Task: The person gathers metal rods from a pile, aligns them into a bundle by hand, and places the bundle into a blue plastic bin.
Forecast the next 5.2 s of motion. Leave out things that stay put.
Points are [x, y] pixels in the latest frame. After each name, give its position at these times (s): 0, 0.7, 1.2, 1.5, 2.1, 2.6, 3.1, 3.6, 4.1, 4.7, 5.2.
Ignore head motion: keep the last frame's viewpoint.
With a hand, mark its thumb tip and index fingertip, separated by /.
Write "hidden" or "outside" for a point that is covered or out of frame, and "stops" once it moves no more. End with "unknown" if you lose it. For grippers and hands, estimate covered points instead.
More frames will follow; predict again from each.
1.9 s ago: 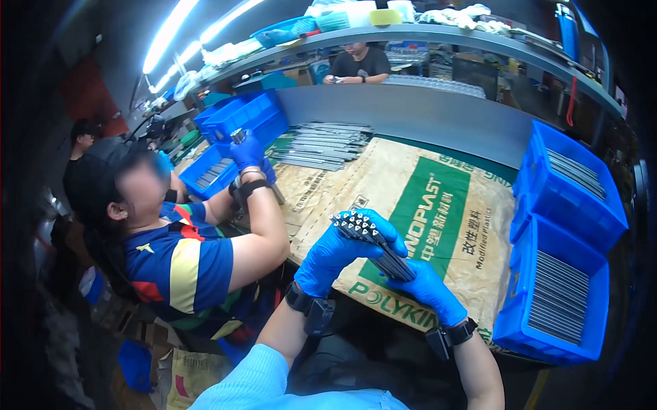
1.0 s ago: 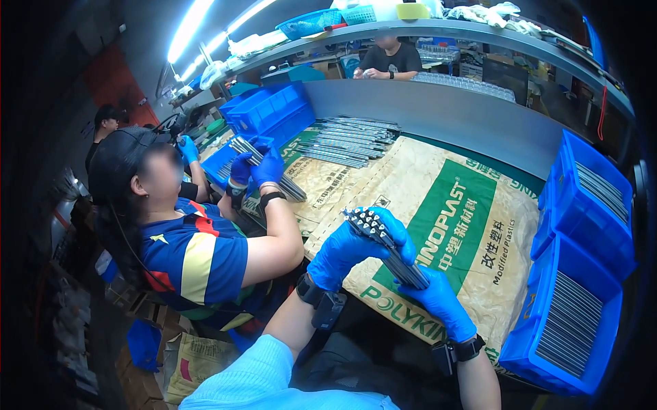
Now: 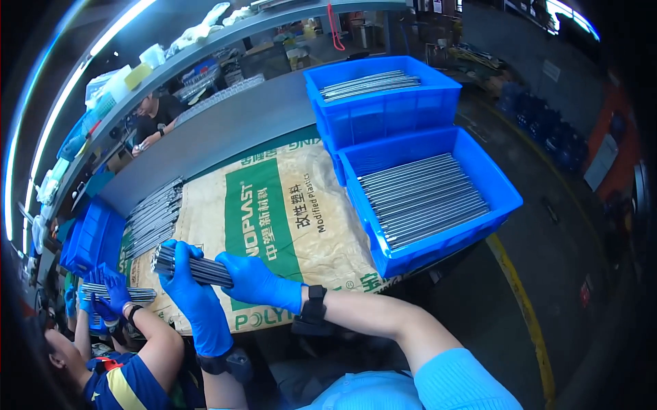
bundle of metal rods: [200, 270] [458, 163] [427, 226] [421, 226] [422, 218] hidden hidden hidden hidden hidden hidden
left hand: [176, 248]/[170, 248] [251, 280]/[256, 275] [241, 292]/[243, 289] [240, 290]/[243, 289] [247, 285]/[251, 283] [258, 282]/[266, 279] [219, 289]/[218, 284] [227, 302]/[223, 295] [225, 305]/[222, 297] stops
right hand: [217, 281]/[212, 258] [469, 163]/[465, 153] [440, 214]/[435, 210] [448, 218]/[441, 208] [451, 202]/[448, 194] [440, 187]/[438, 186] [348, 149]/[343, 147] [168, 238]/[164, 228] [170, 246]/[173, 236] [168, 250]/[168, 243] [162, 239]/[161, 235]

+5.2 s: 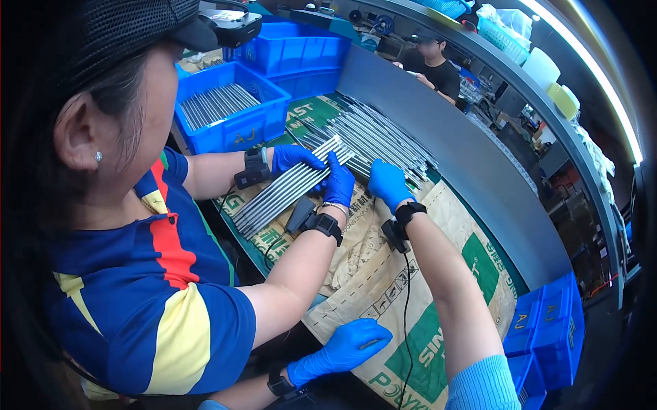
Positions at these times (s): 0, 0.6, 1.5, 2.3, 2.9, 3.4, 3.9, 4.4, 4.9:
bundle of metal rods: [354, 166] [413, 201] [508, 338] [493, 326] [448, 382] [412, 406] [401, 403] [396, 403] [396, 398]
left hand: [382, 343]/[386, 336] [382, 335]/[382, 331] [506, 348]/[509, 324] [489, 342]/[489, 328] [468, 370]/[466, 367] outside outside outside outside
right hand: [371, 181]/[373, 176] [451, 225]/[453, 218] [519, 335]/[520, 329] [453, 378]/[464, 364] outside/[416, 409] outside outside outside outside

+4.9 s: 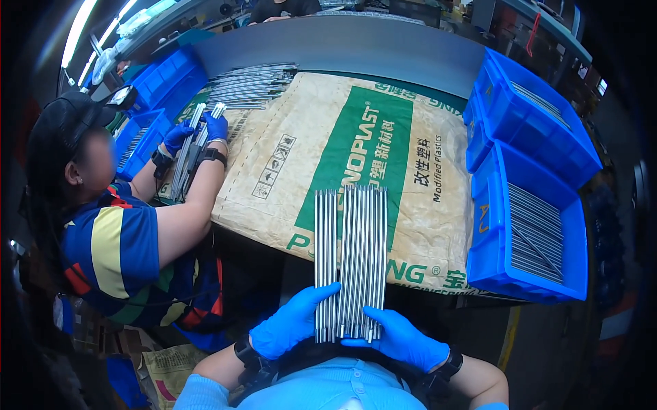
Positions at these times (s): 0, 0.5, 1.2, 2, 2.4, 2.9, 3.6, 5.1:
left hand: [338, 288]/[351, 288] [343, 295]/[353, 287] [348, 297]/[353, 287] [345, 298]/[348, 295] [346, 299]/[349, 295] [349, 300]/[353, 293] [349, 301]/[354, 295] [343, 275]/[355, 271]
right hand: [366, 310]/[348, 311] [361, 318]/[349, 316] [368, 322]/[356, 313] [361, 331]/[356, 320] [359, 333]/[356, 321] [359, 332]/[359, 320] [359, 325]/[360, 319] [376, 311]/[374, 303]

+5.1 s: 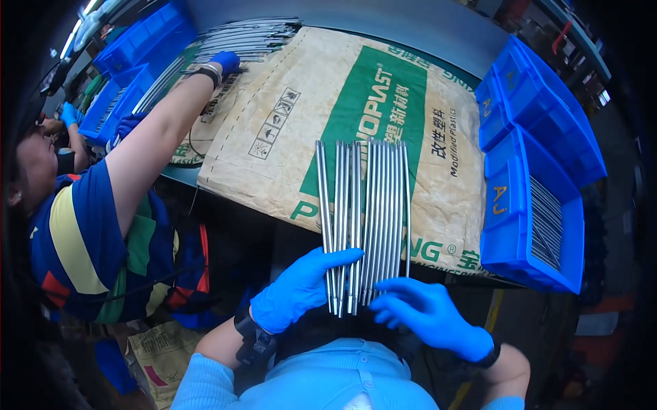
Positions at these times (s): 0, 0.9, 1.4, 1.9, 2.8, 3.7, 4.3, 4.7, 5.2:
bundle of metal rods: [364, 228] [370, 224] [369, 223] [374, 213] stops
single metal rod: hidden [431, 212] [393, 231] [368, 264] [371, 265] [372, 265] [336, 229] outside [151, 68]
left hand: [357, 252]/[367, 246] [358, 249]/[368, 242] [339, 245]/[353, 244] [305, 211]/[315, 198] [315, 214]/[324, 206] [318, 206]/[329, 200] [290, 176]/[312, 172] [300, 181]/[313, 179] [317, 198]/[326, 193]
right hand: [395, 294]/[389, 284] [438, 295]/[432, 286] [425, 311]/[414, 302] [420, 328]/[408, 320] [423, 329]/[411, 325] [409, 340]/[402, 325] [404, 323]/[389, 329] [259, 9]/[252, 47] [174, 68]/[178, 78]

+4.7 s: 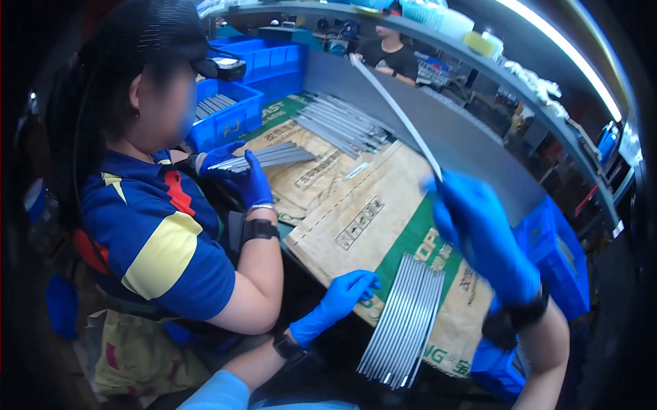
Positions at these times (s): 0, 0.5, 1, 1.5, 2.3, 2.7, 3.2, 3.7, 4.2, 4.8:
single metal rod: [406, 121] [276, 107] [275, 116] [274, 112] [271, 110] [265, 111] [262, 112] [254, 106] hidden hidden
left hand: [366, 278]/[374, 279] [373, 295]/[379, 293] [374, 297]/[381, 292] [375, 300]/[381, 293] [374, 305]/[382, 296] [369, 301]/[376, 295] [286, 209]/[279, 203] [374, 314]/[382, 301] [356, 322]/[366, 318] [382, 356]/[391, 360]
right hand: [443, 180]/[422, 197] [295, 122]/[293, 132] [293, 134]/[294, 144] [298, 129]/[303, 138] [298, 122]/[302, 121] [290, 128]/[295, 125] [287, 132]/[290, 130] [271, 128]/[275, 128] [358, 134]/[364, 142] [418, 392]/[409, 398]

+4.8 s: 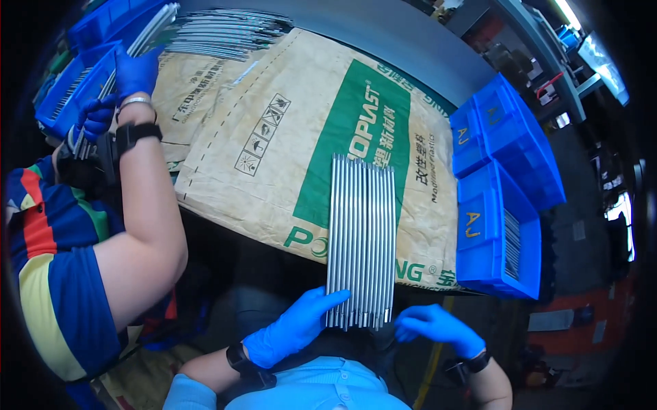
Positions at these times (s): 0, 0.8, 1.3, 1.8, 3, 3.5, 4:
bundle of metal rods: [361, 243] [360, 250] [359, 249] [357, 246] [356, 233] [352, 237] [346, 241]
left hand: [345, 293]/[357, 291] [350, 298]/[353, 293] [350, 296]/[350, 294] [354, 306]/[352, 296] [346, 303]/[346, 298] [341, 307]/[340, 297] [340, 311]/[333, 297]
right hand: [403, 319]/[396, 325] [367, 314]/[345, 301] [370, 309]/[348, 297] [359, 316]/[342, 301] [349, 310]/[339, 295] [346, 311]/[335, 297] [347, 318]/[333, 307]

